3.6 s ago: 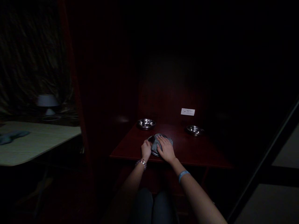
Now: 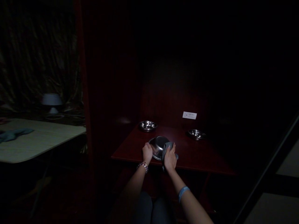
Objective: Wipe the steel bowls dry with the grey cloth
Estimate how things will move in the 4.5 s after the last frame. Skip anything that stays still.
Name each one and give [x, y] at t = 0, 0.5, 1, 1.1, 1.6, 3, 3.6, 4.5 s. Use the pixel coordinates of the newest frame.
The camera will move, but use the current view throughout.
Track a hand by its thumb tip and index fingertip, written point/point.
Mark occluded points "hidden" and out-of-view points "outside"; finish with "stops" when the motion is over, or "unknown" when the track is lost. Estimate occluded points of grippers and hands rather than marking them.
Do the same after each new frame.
large steel bowl: [159, 147] [158, 145] [156, 139] [156, 139] [155, 139] [162, 146] stops
grey cloth: [168, 152] [165, 152] [162, 152] [162, 153] [159, 155] [178, 149] [181, 149] [172, 146]
left hand: [148, 144]/[152, 145] [148, 143]/[151, 145] [150, 141]/[151, 143] [150, 141]/[151, 143] [150, 141]/[151, 143] [160, 153]/[161, 152] [161, 157]/[162, 157] [153, 144]/[152, 141]
right hand: [170, 147]/[174, 143] [161, 151]/[170, 146] [159, 155]/[162, 146] [158, 156]/[161, 146] [157, 157]/[155, 151] [185, 145]/[179, 143] [188, 148]/[183, 143] [169, 149]/[167, 147]

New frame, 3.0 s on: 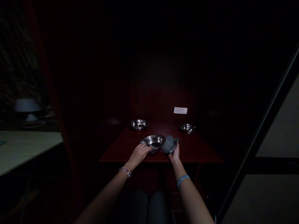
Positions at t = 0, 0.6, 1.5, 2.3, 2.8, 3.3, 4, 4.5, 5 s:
large steel bowl: [153, 144] [153, 144] [153, 145] [151, 142] [152, 142] [152, 139] [158, 138] [156, 135] [154, 135]
grey cloth: [170, 144] [173, 144] [163, 143] [175, 143] [161, 145] [161, 142] [166, 142] [162, 143] [161, 144]
left hand: [151, 151]/[153, 150] [152, 155]/[154, 154] [144, 143]/[143, 140] [141, 143]/[143, 139] [142, 141]/[143, 137] [141, 137]/[141, 133] [150, 140]/[151, 136] [151, 143]/[153, 141] [150, 142]/[150, 139]
right hand: [177, 141]/[171, 139] [180, 142]/[174, 139] [160, 146]/[158, 144] [181, 140]/[176, 140] [159, 143]/[160, 143] [160, 140]/[159, 140] [165, 140]/[164, 139] [161, 140]/[160, 139] [166, 139]/[164, 136]

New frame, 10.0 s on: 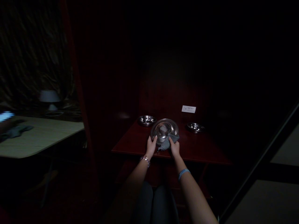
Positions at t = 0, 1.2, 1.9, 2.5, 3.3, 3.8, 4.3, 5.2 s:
left hand: [157, 136]/[156, 134] [163, 141]/[160, 136] [157, 135]/[153, 130] [161, 141]/[155, 134] [157, 136]/[156, 133] [162, 140]/[156, 132] [161, 140]/[156, 132] [157, 137]/[155, 133]

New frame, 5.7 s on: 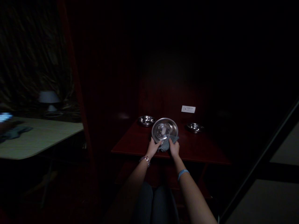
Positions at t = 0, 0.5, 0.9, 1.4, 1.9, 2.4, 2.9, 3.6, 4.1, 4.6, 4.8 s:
left hand: [162, 141]/[157, 135] [157, 138]/[153, 132] [161, 139]/[157, 134] [161, 141]/[158, 134] [157, 136]/[154, 132] [162, 141]/[159, 135] [157, 138]/[156, 133] [160, 140]/[158, 135] [156, 136]/[155, 133] stops

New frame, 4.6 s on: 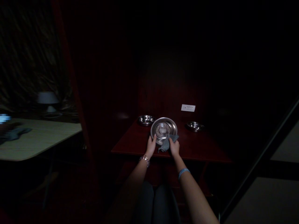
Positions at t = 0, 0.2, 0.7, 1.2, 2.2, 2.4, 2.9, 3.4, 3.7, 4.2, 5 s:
left hand: [156, 135]/[156, 133] [156, 135]/[157, 133] [156, 135]/[156, 133] [158, 136]/[157, 133] [158, 136]/[155, 132] [159, 137]/[156, 133] [162, 140]/[156, 132] [156, 135]/[155, 132] [160, 138]/[157, 133] [163, 140]/[155, 133] [156, 137]/[154, 133]

